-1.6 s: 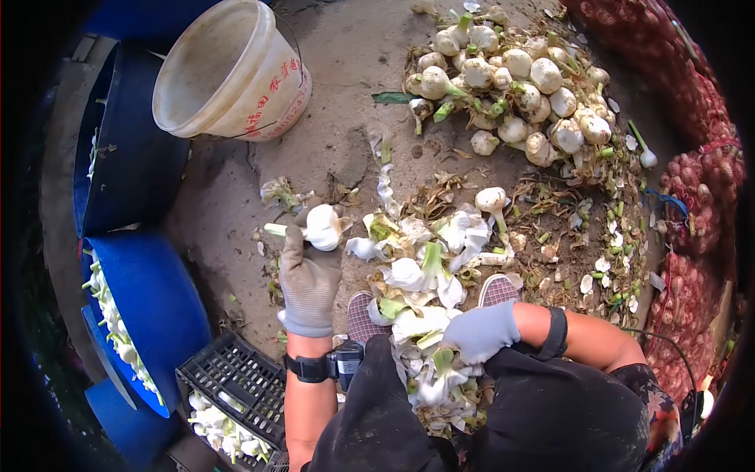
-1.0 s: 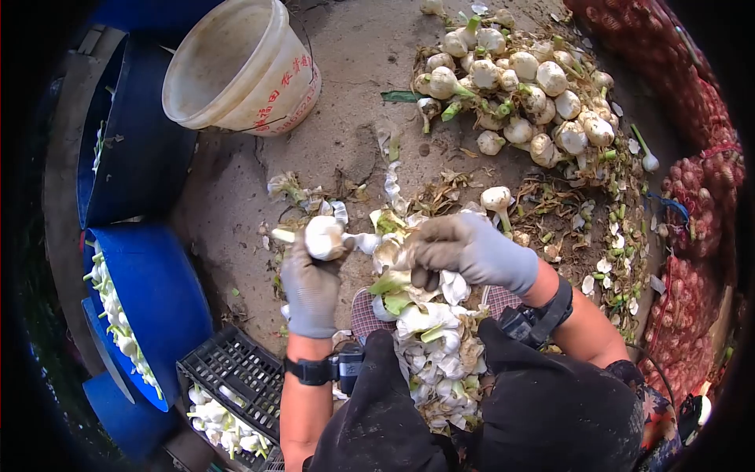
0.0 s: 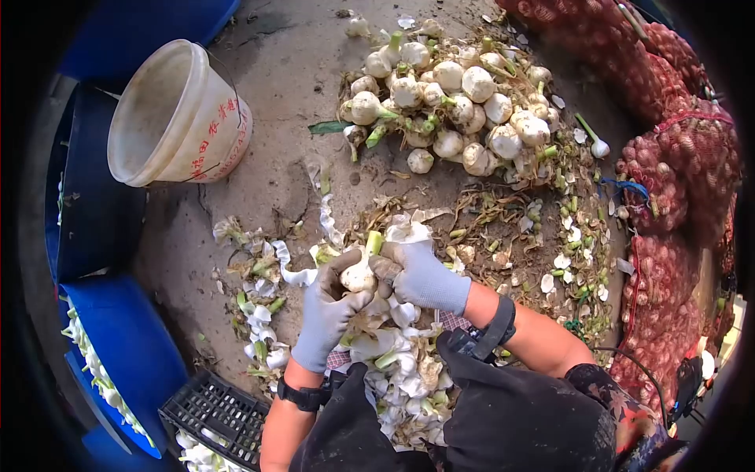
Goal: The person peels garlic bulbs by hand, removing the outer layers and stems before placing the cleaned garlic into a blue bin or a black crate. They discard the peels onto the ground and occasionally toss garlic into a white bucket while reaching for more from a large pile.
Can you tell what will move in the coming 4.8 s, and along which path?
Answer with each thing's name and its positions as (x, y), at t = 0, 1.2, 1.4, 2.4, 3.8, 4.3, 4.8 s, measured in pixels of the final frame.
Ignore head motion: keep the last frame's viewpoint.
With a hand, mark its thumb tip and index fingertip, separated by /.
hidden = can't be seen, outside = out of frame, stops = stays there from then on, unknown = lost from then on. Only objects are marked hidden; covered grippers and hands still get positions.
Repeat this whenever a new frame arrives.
garlic bulb with green stem: (359, 276) (329, 276) (305, 284) hidden hidden hidden hidden
small round garlic bulb: (420, 160) (420, 160) (420, 160) (363, 259) (345, 277) (272, 262) hidden
left hand: (373, 295)/(359, 258) (340, 273)/(347, 264) (284, 261)/(310, 248) (371, 271)/(355, 237) (360, 276)/(352, 264) (233, 263)/(251, 250) (286, 217)/(283, 189)
right hand: (372, 263)/(369, 270) (381, 280)/(374, 272) (406, 338)/(397, 332) (371, 242)/(369, 245) (382, 284)/(372, 269) (399, 319)/(385, 293) (445, 111)/(445, 106)

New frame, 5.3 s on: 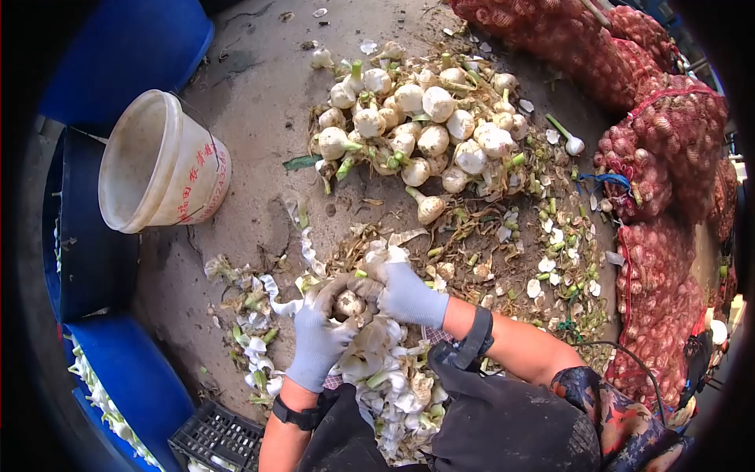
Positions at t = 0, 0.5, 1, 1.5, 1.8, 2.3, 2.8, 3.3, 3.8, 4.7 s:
garlic bulb with short stem: (349, 304) (346, 300) (330, 305) (325, 297) (330, 317) (308, 294) (323, 299) hidden hidden hidden
tan garlic bulb with stem: (431, 209) (431, 209) (431, 209) (431, 209) (431, 209) (431, 209) (431, 209) (416, 176) (354, 291) (321, 295)
left hand: (369, 313)/(345, 280) (362, 311)/(336, 278) (323, 303)/(333, 281) (314, 302)/(318, 290) (312, 313)/(322, 305) (286, 289)/(301, 289) (296, 301)/(302, 297) (237, 284)/(246, 247) (369, 309)/(349, 269) (322, 308)/(320, 270)
right hand: (352, 289)/(351, 280) (357, 294)/(348, 280) (356, 307)/(339, 289) (352, 312)/(346, 307) (372, 310)/(371, 301) (321, 323)/(334, 300) (351, 294)/(350, 284) (433, 211)/(433, 193) (359, 264)/(358, 270) (343, 297)/(342, 284)

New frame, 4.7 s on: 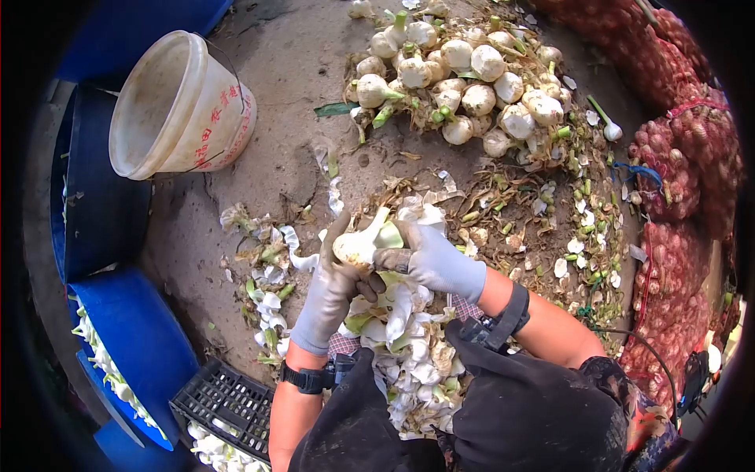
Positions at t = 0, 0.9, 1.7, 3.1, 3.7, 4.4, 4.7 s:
tan garlic bulb with stem: (355, 248) (289, 249) hidden hidden hidden hidden hidden
large garlic bulb with green stem: (372, 90) (372, 90) (351, 150) (334, 266) (119, 322) hidden hidden
small dirty garlic bulb: (361, 117) (361, 117) (361, 117) (361, 117) (361, 117) (357, 249) (351, 256)
left hand: (355, 263)/(351, 221) (261, 245)/(286, 228) (319, 226)/(295, 193) (347, 265)/(335, 241) (135, 333)/(134, 293) (369, 260)/(354, 225) (370, 268)/(354, 234)
right hand: (377, 252)/(376, 238) (407, 351)/(385, 342) (384, 154)/(373, 137) (376, 274)/(374, 264) (393, 258)/(371, 246) (373, 225)/(367, 229) (371, 242)/(362, 246)

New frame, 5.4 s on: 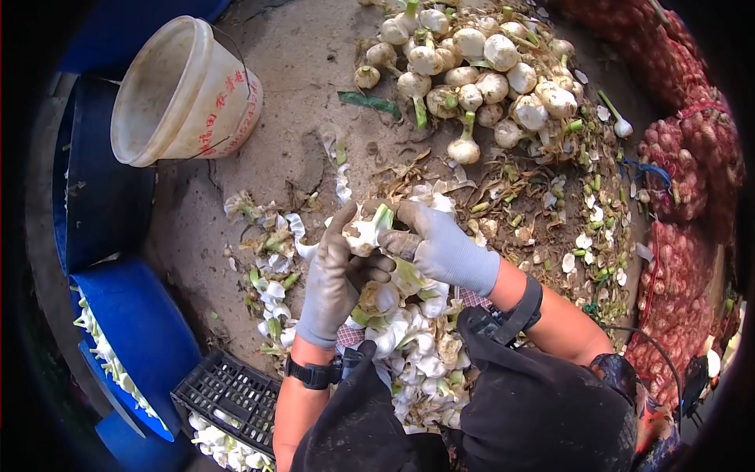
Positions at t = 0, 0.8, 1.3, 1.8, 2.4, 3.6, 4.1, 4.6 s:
small dirty garlic bulb: (362, 236) (351, 247) (365, 240) (361, 245) (375, 249) hidden hidden hidden
left hand: (337, 241)/(358, 212) (371, 259)/(349, 224) (374, 262)/(361, 228) (357, 246)/(353, 235) (362, 268)/(366, 255) (455, 256)/(437, 216) unknown
right hand: (388, 235)/(383, 222) (388, 235)/(382, 212) (393, 242)/(392, 230) (390, 249)/(391, 228) (425, 220)/(421, 211) (425, 226)/(434, 224) unknown

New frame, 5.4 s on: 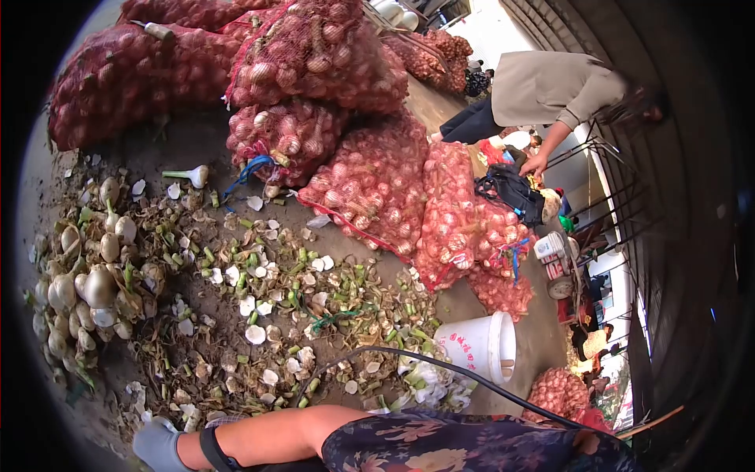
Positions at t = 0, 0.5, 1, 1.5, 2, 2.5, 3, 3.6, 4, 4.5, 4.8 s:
garlic bulb with long leafy stem: hidden hidden hidden hidden hidden hidden (108, 440) outside outside hidden hidden
left hand: (160, 471)/(155, 448) (168, 450)/(171, 424) (184, 385)/(195, 360) unknown
right hand: (161, 464)/(158, 457) outside/(140, 471) outside outside unknown

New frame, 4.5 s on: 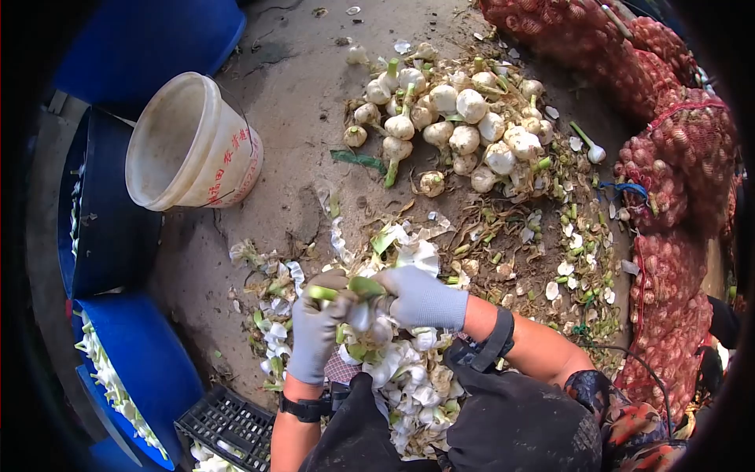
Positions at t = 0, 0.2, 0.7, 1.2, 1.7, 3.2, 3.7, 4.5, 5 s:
garlic bulb with long leafy stem: (334, 301) (313, 304) (99, 331) hidden hidden hidden hidden hidden hidden
garlic bulb with thick green stem: (396, 147) (396, 147) (396, 147) (345, 212) (347, 287) (192, 312) hidden hidden hidden
garlic bulb with short green stem: hidden hidden hidden hidden hidden hidden (370, 256) (355, 284) (346, 274)
left hand: (341, 297)/(339, 278) (273, 289)/(306, 270) (104, 356)/(103, 313) (339, 258)/(313, 223) (370, 304)/(348, 266) (182, 326)/(187, 297) (376, 273)/(357, 236) (341, 277)/(356, 260) (342, 291)/(338, 268)
right hand: (389, 300)/(369, 283) (416, 326)/(408, 322) (411, 266)/(387, 252) (351, 208)/(341, 195) (361, 275)/(365, 291) (412, 326)/(380, 310) (382, 237)/(372, 224) (386, 281)/(385, 265) (383, 280)/(373, 277)

